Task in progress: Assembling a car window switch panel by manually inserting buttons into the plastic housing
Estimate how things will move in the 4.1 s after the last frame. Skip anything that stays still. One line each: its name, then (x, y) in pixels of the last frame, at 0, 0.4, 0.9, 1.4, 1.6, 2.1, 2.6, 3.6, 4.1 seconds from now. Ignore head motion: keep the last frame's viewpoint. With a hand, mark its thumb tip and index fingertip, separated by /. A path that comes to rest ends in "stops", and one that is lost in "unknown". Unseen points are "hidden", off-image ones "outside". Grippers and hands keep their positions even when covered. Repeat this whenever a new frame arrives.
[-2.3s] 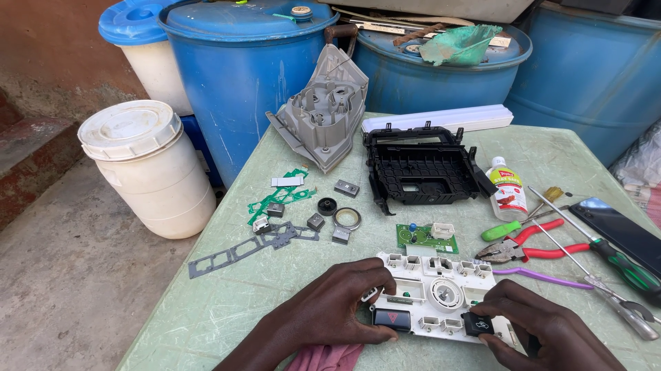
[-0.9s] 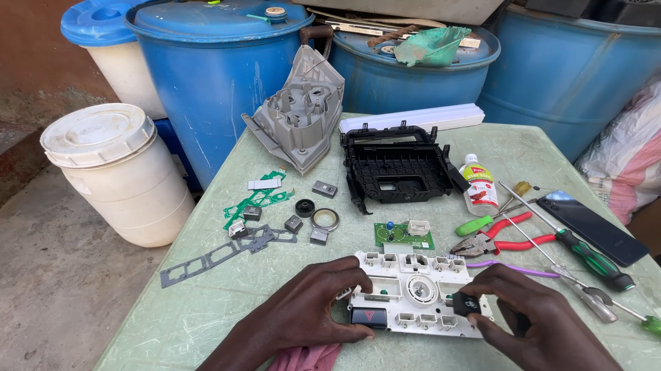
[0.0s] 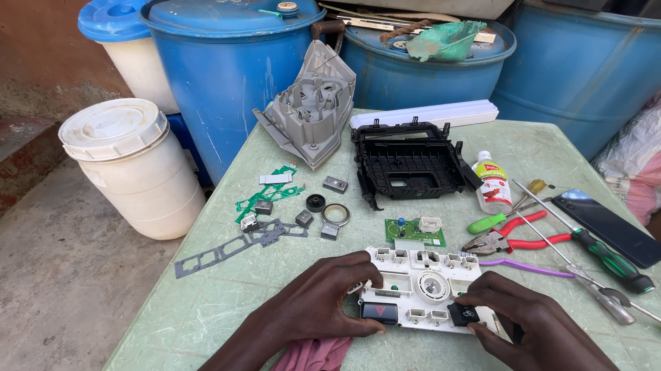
black button with air recirculation symbol: (464, 314) (462, 314) (461, 311) (440, 307) stops
right hand: (471, 327)/(451, 306) (468, 329)/(452, 308) (462, 326)/(451, 307) (445, 321)/(433, 298) stops

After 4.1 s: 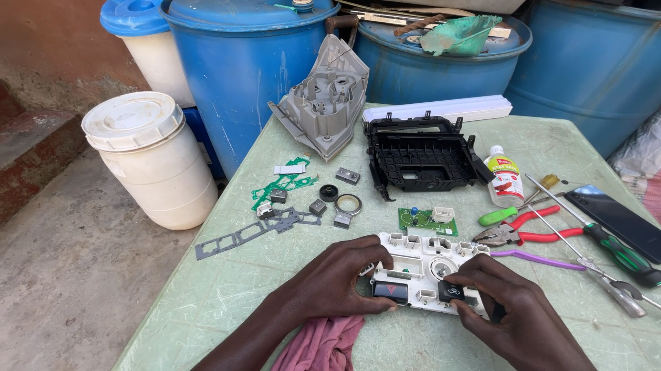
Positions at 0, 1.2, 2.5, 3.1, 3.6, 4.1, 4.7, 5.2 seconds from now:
black button with air recirculation symbol: (451, 292) (453, 292) (451, 294) (455, 289) (449, 292) (431, 288) stops
left hand: (393, 307)/(389, 274) (392, 307)/(389, 273) (392, 307)/(388, 272) (390, 307)/(389, 272) (391, 307)/(389, 272) (389, 307)/(388, 273) (389, 308)/(388, 273) (416, 305)/(413, 265)
right hand: (453, 305)/(440, 285) (453, 306)/(441, 286) (452, 306)/(438, 287) (455, 302)/(445, 284) (449, 306)/(440, 284) (432, 304)/(423, 279) stops

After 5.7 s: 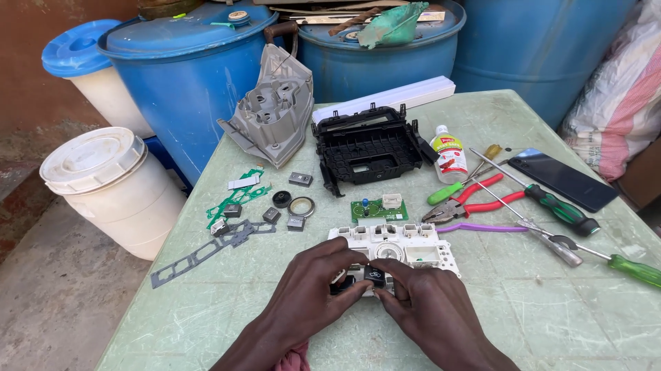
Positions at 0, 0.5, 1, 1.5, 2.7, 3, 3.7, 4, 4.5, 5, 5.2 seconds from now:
black button with air recirculation symbol: (374, 276) (374, 277) (375, 277) (374, 276) (375, 274) (372, 275) (367, 265) (367, 265) (369, 266) (376, 261) (403, 239)
black button marked OFF: (328, 275) (337, 278) (336, 280) (335, 281) (334, 281) (333, 281) (336, 281) (309, 265) (320, 265) (311, 258) (317, 263)
left hand: (371, 284)/(371, 264) (369, 286)/(367, 266) (367, 284)/(366, 267) (366, 285)/(365, 268) (358, 282)/(363, 268) (366, 285)/(361, 274) (362, 285)/(359, 277) (331, 253)/(349, 246) (332, 260)/(349, 250) (326, 249)/(339, 247) (337, 257)/(344, 255)
right hand: (381, 294)/(371, 258) (383, 295)/(376, 264) (383, 289)/(373, 268) (388, 290)/(373, 264) (390, 285)/(378, 263) (384, 286)/(368, 263) (383, 288)/(367, 272) (385, 289)/(368, 269) (380, 279)/(378, 261) (374, 269)/(386, 258) (401, 253)/(407, 239)

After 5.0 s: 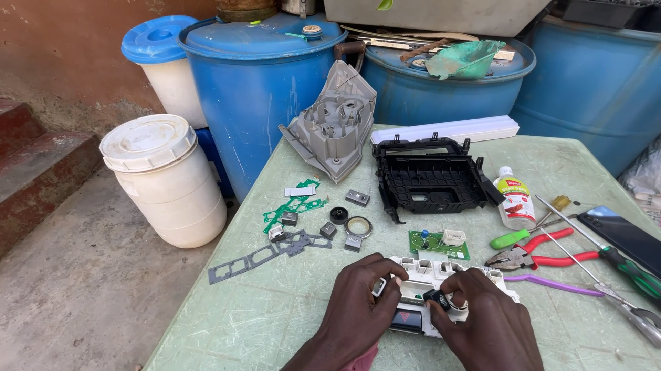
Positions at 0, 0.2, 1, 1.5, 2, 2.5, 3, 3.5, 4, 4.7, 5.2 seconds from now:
black button with air recirculation symbol: (436, 300) (468, 282) (444, 320) (444, 320) stops
left hand: (396, 282)/(409, 281) (409, 292)/(415, 291) (422, 316)/(421, 309) (430, 338)/(431, 312) (430, 338)/(432, 311) (427, 340)/(437, 297) (426, 341)/(426, 311) (425, 341)/(425, 313) (426, 340)/(426, 312) stops
right hand: (433, 309)/(447, 299) (465, 297)/(472, 283) (449, 334)/(436, 310) (449, 333)/(436, 311) (449, 334)/(435, 311) (449, 336)/(437, 313) (449, 335)/(436, 310) (450, 335)/(435, 311) (452, 339)/(436, 319) stops

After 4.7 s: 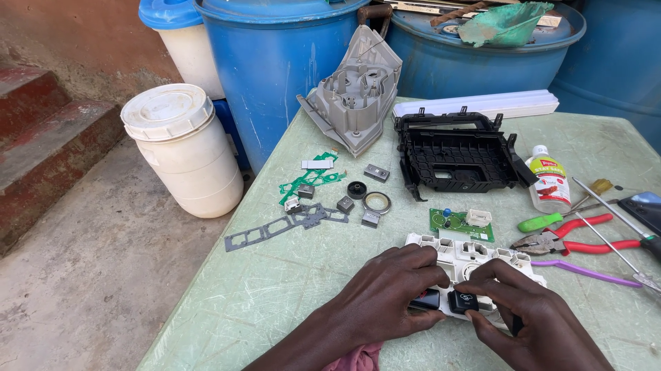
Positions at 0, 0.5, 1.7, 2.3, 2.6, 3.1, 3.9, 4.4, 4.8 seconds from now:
black button with air recirculation symbol: (463, 302) (461, 302) (465, 297) (451, 352) stops
black button marked OFF: hidden hidden hidden (418, 247) (440, 254) (457, 270) (461, 296) stops
left hand: (443, 316)/(448, 288) (443, 313)/(449, 288) (443, 316)/(450, 292) (420, 264)/(442, 238) (430, 246)/(469, 249) (457, 273)/(489, 265) (443, 301)/(449, 270) (441, 314)/(452, 281) (441, 317)/(446, 288)
right hand: (469, 316)/(451, 293) (467, 316)/(450, 295) (471, 311)/(458, 291) (449, 362)/(457, 345) (473, 293)/(480, 255) (456, 289)/(466, 261) (467, 310)/(453, 288) stops

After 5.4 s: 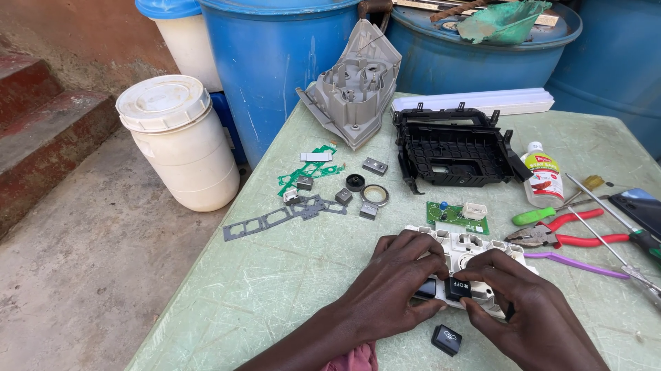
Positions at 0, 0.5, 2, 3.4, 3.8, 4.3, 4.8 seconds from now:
white plastic switch panel housing: (463, 267) (463, 268) (463, 267) (463, 269) (466, 269) (468, 271) (478, 272)
right hand: (465, 303)/(452, 281) (468, 300)/(452, 277) (469, 307)/(455, 285) (465, 308)/(452, 288) (463, 309)/(449, 287) (464, 309)/(446, 285) (500, 282)/(484, 272)

